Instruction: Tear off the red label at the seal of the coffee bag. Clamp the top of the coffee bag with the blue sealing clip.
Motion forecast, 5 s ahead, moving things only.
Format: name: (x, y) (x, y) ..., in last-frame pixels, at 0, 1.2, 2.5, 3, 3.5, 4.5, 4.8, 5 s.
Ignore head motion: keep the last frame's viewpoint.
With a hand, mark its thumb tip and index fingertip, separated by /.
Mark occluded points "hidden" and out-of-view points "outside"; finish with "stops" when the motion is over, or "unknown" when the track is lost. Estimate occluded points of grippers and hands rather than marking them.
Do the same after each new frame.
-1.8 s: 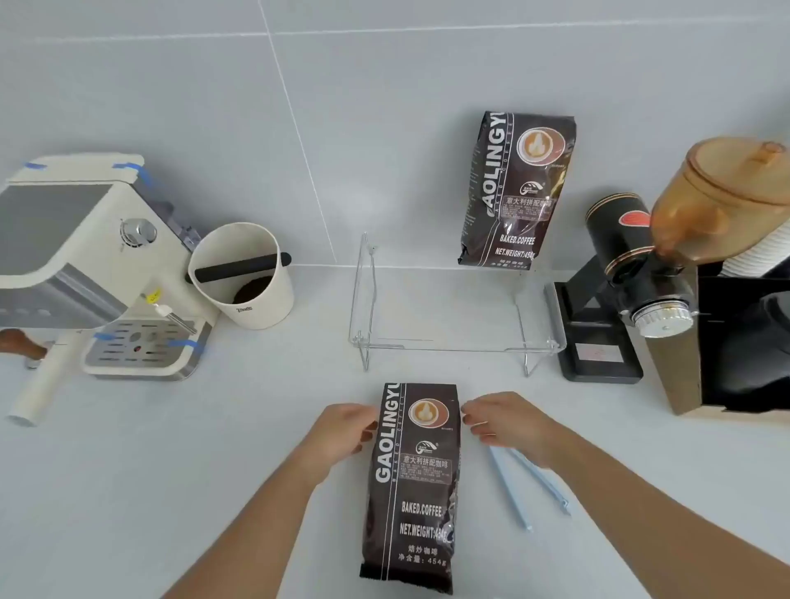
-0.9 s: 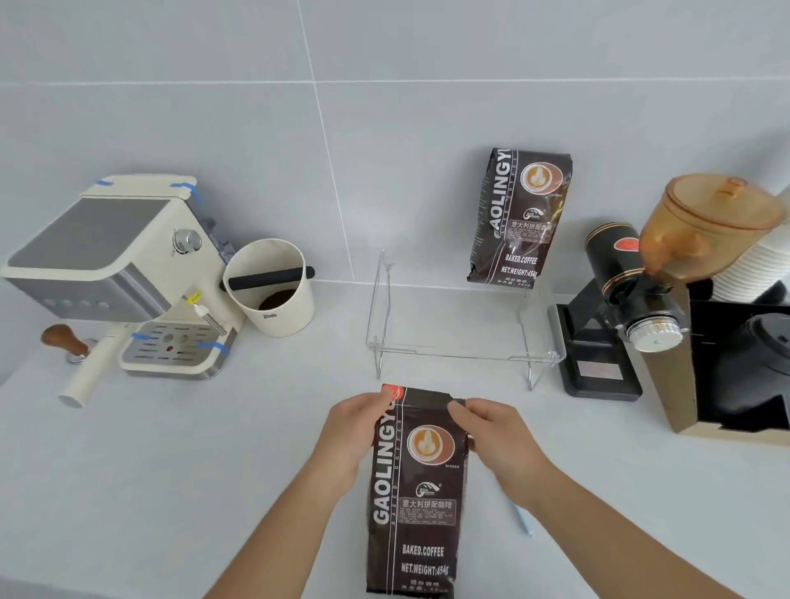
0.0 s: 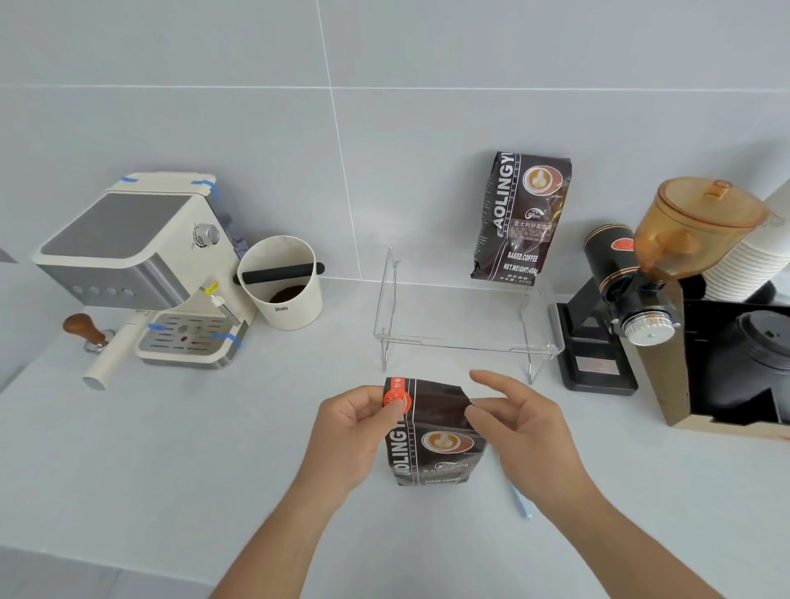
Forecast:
dark brown coffee bag: (433, 435) (432, 444) (436, 452) (435, 457) (437, 456) (434, 449) stops
light blue sealing clip: (522, 504) (522, 504) (522, 504) (522, 504) (522, 504) (519, 465) (519, 465) (521, 456)
left hand: (399, 404)/(410, 400) (405, 398)/(408, 393) (419, 426)/(421, 404) (409, 430)/(421, 418) (398, 421)/(412, 416) (386, 419)/(401, 408) (386, 416)/(402, 405) (385, 412)/(403, 402)
right hand: (468, 412)/(466, 378) (453, 397)/(446, 398) (457, 402)/(453, 399) (453, 432)/(439, 422) (469, 415)/(456, 420) (545, 479)/(542, 468) (557, 479)/(561, 494) (563, 469)/(568, 484)

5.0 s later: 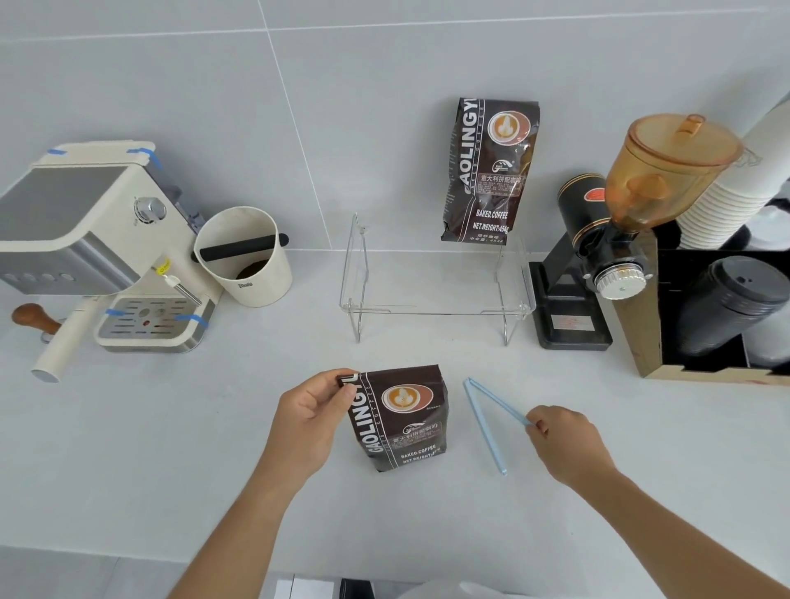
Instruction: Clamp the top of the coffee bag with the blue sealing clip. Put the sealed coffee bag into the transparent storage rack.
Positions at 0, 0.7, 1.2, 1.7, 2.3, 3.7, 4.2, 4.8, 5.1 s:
light blue sealing clip: (494, 419) (420, 352) (377, 385) (382, 389) (398, 369) (408, 379) (397, 372) (397, 361) (395, 363)
left hand: (349, 385)/(365, 374) (361, 375)/(372, 363) (359, 389)/(349, 344) (353, 385)/(361, 353) (363, 383)/(366, 353) (393, 375)/(397, 364) (364, 398)/(365, 367) (377, 442)/(374, 404) (373, 447)/(371, 410)
right hand: (536, 428)/(540, 443) (481, 339)/(470, 331) (425, 344)/(418, 348) (424, 388)/(415, 349) (441, 378)/(425, 339) (451, 381)/(444, 355) (437, 391)/(425, 364) (433, 430)/(431, 381) (431, 430)/(427, 385)

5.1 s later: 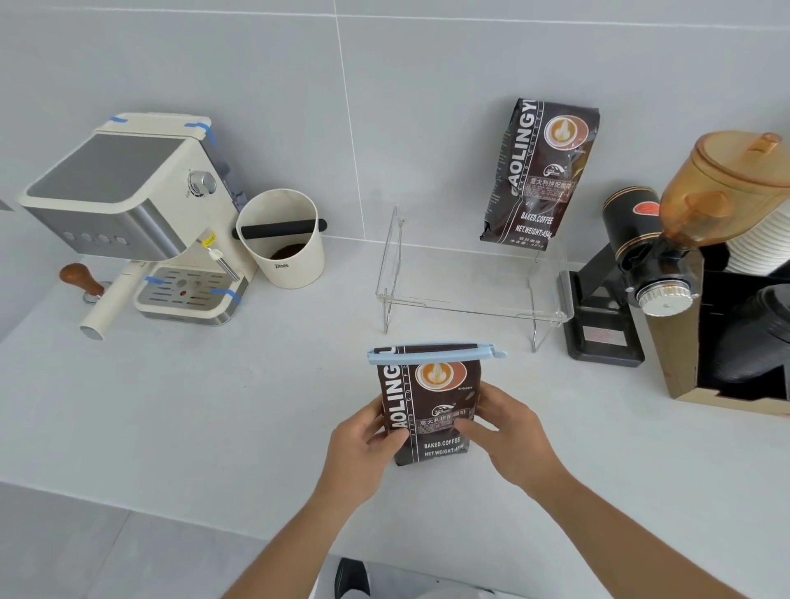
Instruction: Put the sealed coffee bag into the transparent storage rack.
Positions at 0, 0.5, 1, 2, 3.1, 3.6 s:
dark brown coffee bag: (430, 405) (432, 320) (452, 183) (441, 164) stops
light blue sealing clip: (436, 354) (446, 253) (479, 73) (453, 104) stops
left hand: (399, 436)/(399, 399) (393, 356)/(393, 313) (404, 227)/(408, 173) (413, 182)/(420, 148) (418, 183)/(419, 158) (415, 184)/(416, 164)
right hand: (458, 426)/(458, 380) (466, 353)/(468, 305) (490, 221)/(491, 173) (464, 189)/(468, 152) (462, 196)/(467, 161) (468, 182)/(459, 153)

